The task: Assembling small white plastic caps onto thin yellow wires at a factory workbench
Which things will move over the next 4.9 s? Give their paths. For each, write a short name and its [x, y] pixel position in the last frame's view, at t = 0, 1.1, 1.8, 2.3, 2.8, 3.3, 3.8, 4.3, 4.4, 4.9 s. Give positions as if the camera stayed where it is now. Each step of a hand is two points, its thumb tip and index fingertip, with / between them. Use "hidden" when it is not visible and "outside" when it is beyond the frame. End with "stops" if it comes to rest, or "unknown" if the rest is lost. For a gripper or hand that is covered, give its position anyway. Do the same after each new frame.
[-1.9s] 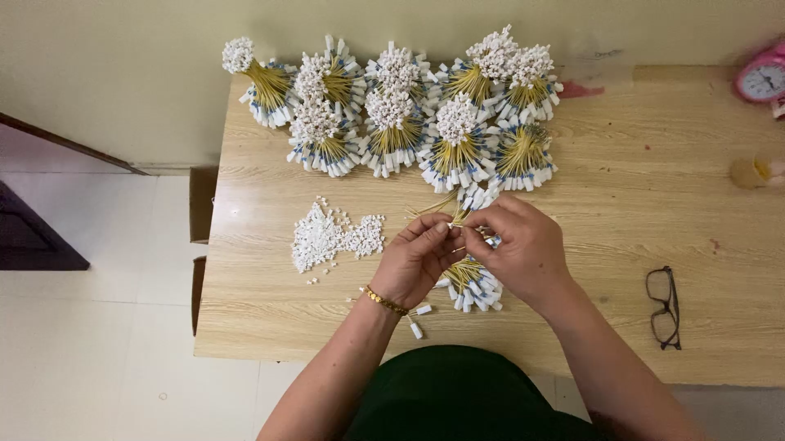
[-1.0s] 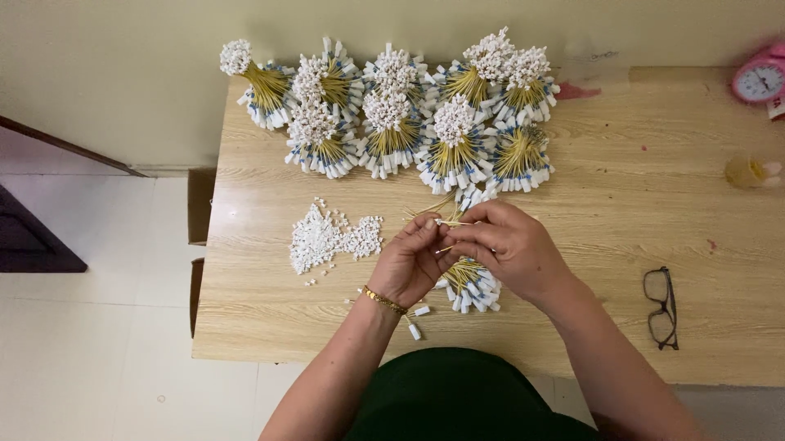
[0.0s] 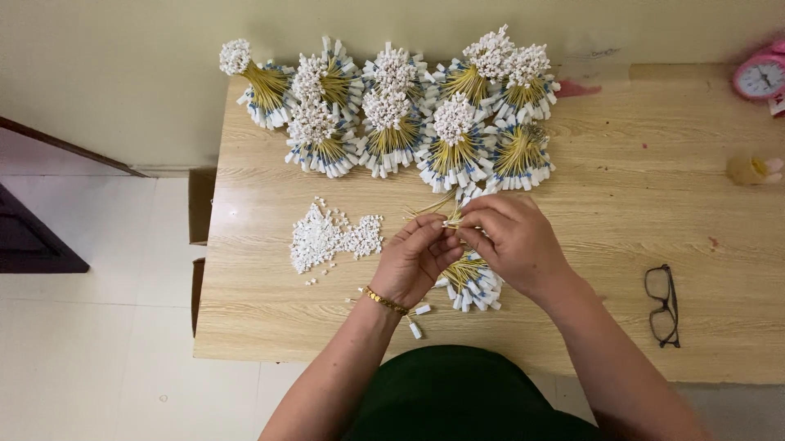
yellow wire with white connector: [464, 225] [469, 230] [470, 232] [466, 235] [466, 234] [467, 239] [461, 249] [459, 250] [457, 251] [447, 253]
small white plastic cap: [445, 224] [447, 229] [449, 230] [443, 231] [445, 229] [444, 234] [436, 242] [438, 246] [437, 246] [429, 250]
left hand: [438, 226]/[443, 219] [443, 232]/[444, 225] [444, 233]/[445, 226] [439, 231]/[441, 226] [441, 229]/[444, 224] [440, 235]/[444, 231] [428, 240]/[432, 235] [431, 247]/[436, 242] [429, 247]/[433, 242] [423, 248]/[428, 243]
right hand: [459, 229]/[466, 226] [465, 226]/[465, 227] [465, 226]/[464, 233] [452, 230]/[456, 229] [456, 233]/[460, 229] [456, 238]/[459, 235] [457, 251]/[459, 251] [452, 253]/[454, 253] [449, 251]/[451, 251] [430, 253]/[436, 256]

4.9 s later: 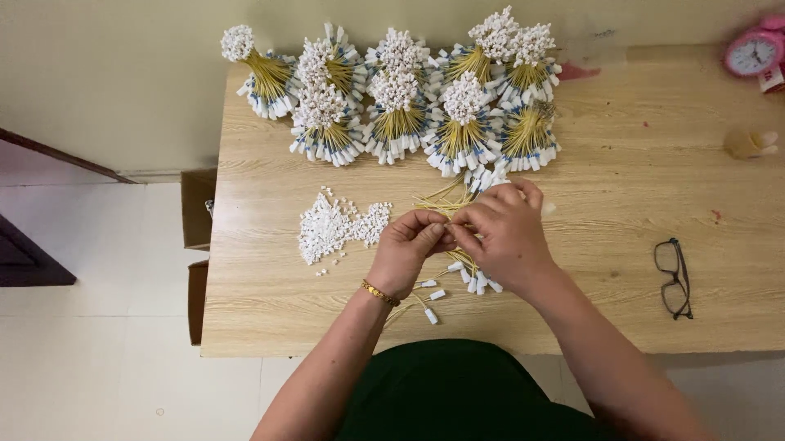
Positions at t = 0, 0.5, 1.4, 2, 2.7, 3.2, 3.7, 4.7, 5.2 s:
black-framed eyeglasses: [673, 278] [673, 278] [673, 278] [673, 278] [700, 273] hidden hidden hidden hidden
small bunch of capped yellow wires: [420, 299] [407, 307] [532, 235] [586, 212] stops
yellow wire with white connector: [466, 225] [425, 269] hidden hidden hidden hidden hidden hidden hidden
yellow wire with white connector: hidden hidden hidden hidden [443, 245] [432, 253] [430, 257] [439, 224] [467, 230]
left hand: [439, 225]/[443, 220] [393, 264]/[395, 259] [404, 245]/[407, 239] [445, 250]/[445, 244] [430, 254]/[424, 244] [410, 270]/[406, 258] [406, 271]/[406, 264] [428, 245]/[411, 216] [462, 244]/[455, 220]
right hand: [451, 225]/[457, 227] [415, 288]/[410, 256] [517, 228]/[519, 242] [537, 227]/[540, 210] [710, 292]/[709, 303] unknown

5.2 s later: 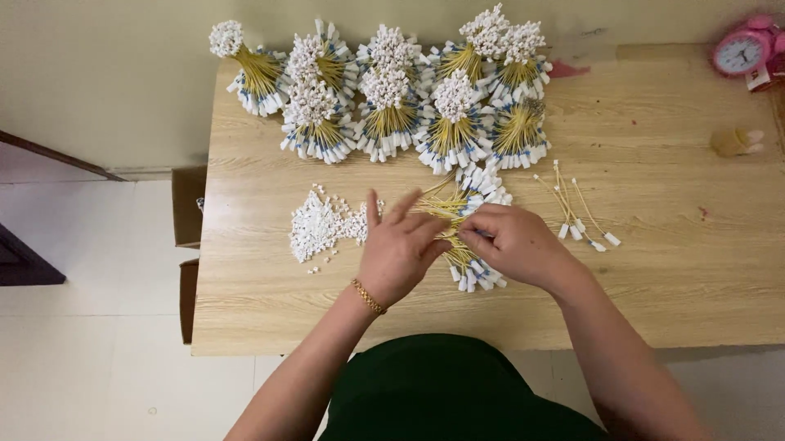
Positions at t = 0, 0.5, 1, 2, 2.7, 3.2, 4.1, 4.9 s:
yellow wire with white connector: [456, 229] [444, 244] [435, 244] [441, 202] [458, 213] [461, 215] [463, 215] [456, 215]
small white plastic cap: hidden hidden hidden [407, 197] [433, 209] [434, 212] [438, 214] [429, 210]
left hand: [452, 243]/[445, 219] [411, 252]/[414, 250] [411, 243]/[414, 242] [406, 203]/[406, 193] [426, 212]/[432, 203] [428, 213]/[433, 205] [431, 215]/[436, 207] [422, 209]/[427, 203]
right hand: [464, 236]/[465, 239] [468, 242]/[470, 246] [431, 246]/[429, 244] [444, 208]/[443, 202] [443, 213]/[444, 209] [446, 215]/[447, 216] [449, 212]/[451, 218] [449, 215]/[445, 217]

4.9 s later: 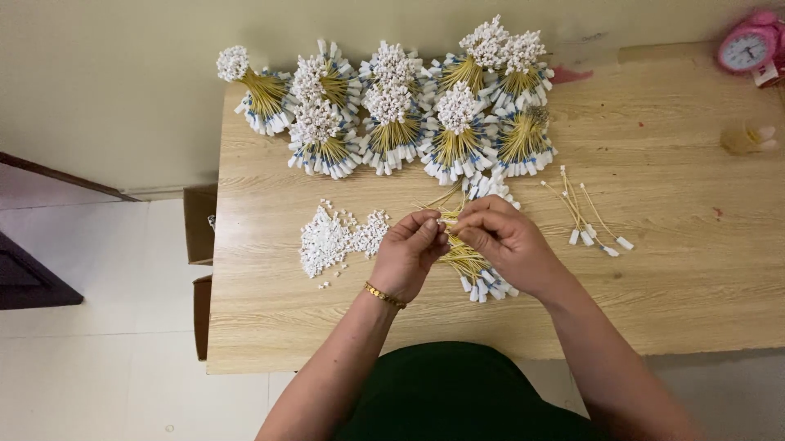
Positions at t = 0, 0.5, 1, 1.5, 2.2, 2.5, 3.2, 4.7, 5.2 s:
yellow wire with white connector: [467, 227] [469, 225] [472, 226] [472, 225] [476, 226] [515, 212] hidden hidden hidden
yellow wire with white connector: hidden hidden hidden hidden hidden hidden [461, 219] [466, 235] [463, 230]
left hand: [434, 221]/[438, 215] [435, 223]/[439, 216] [441, 226]/[444, 218] [441, 226]/[446, 219] [444, 228]/[448, 221] [455, 233]/[450, 214] [468, 229]/[469, 225] [390, 218]/[389, 214] [387, 218]/[384, 217]
right hand: [461, 227]/[457, 229] [460, 229]/[461, 227] [463, 226]/[468, 231] [464, 225]/[469, 232] [460, 224]/[464, 233] [499, 214]/[505, 214] [485, 222]/[480, 209] [470, 238]/[468, 236] [466, 234]/[464, 235]

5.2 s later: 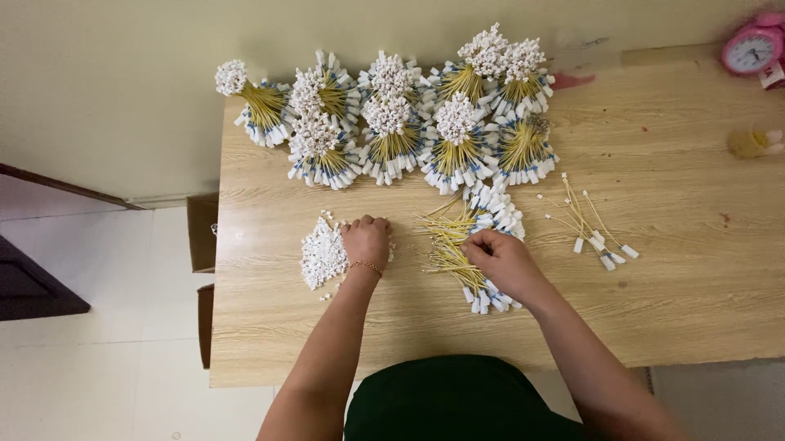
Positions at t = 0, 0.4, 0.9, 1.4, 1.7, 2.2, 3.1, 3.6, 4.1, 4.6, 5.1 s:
yellow wire with white connector: [464, 244] [464, 230] [489, 246] [487, 248] [488, 249] [486, 251] [484, 247] [495, 245] [497, 245] [505, 243] [522, 247]
small white plastic cap: hidden [422, 223] [456, 243] [450, 244] [450, 245] [450, 247] [447, 239] [451, 243] [453, 244] [456, 242] hidden
left hand: [388, 229]/[385, 228] [416, 224]/[416, 220] [448, 246]/[455, 235] [442, 242]/[456, 236] [443, 241]/[457, 238] [444, 241]/[456, 239] [438, 233]/[447, 231] [443, 237]/[451, 234] [444, 238]/[452, 235] [448, 239]/[455, 236] [434, 241]/[435, 230]
right hand: [467, 248]/[464, 249] [470, 237]/[467, 234] [469, 250]/[470, 246] [467, 250]/[466, 248] [466, 247]/[467, 248] [462, 247]/[463, 253] [462, 258]/[458, 257] [466, 248]/[467, 255] [469, 249]/[473, 258] [464, 245]/[470, 253] [499, 250]/[500, 243]

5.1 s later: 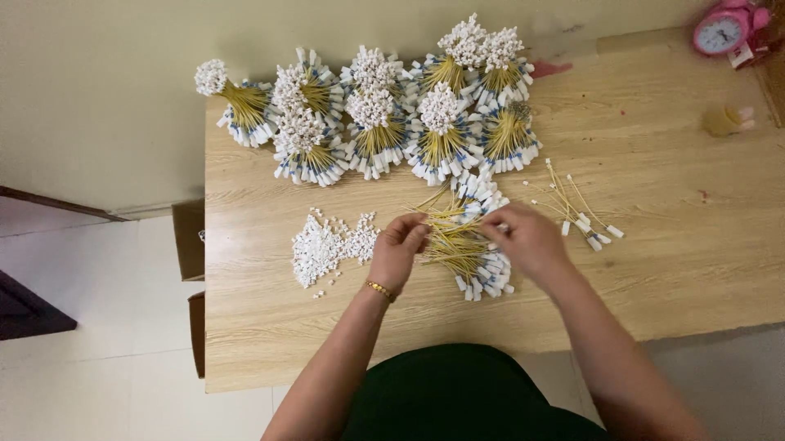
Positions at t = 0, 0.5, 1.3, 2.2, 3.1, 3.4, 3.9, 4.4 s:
yellow wire with white connector: [509, 229] [575, 201] hidden hidden hidden hidden hidden hidden
yellow wire with white connector: hidden hidden [459, 205] [461, 199] [435, 196] [441, 202] [440, 231] [433, 236]
left hand: [423, 228]/[424, 218] [417, 239]/[416, 234] [425, 221]/[419, 197] [413, 217]/[416, 217] [414, 201]/[418, 204] [420, 205]/[422, 210] [423, 236]/[423, 239] [379, 212]/[375, 206]
right hand: [486, 233]/[487, 227] [566, 206]/[566, 194] [466, 207]/[466, 198] [490, 189]/[485, 175] [422, 198]/[421, 197] [428, 202]/[426, 201] [428, 229]/[429, 225] [424, 239]/[424, 237]

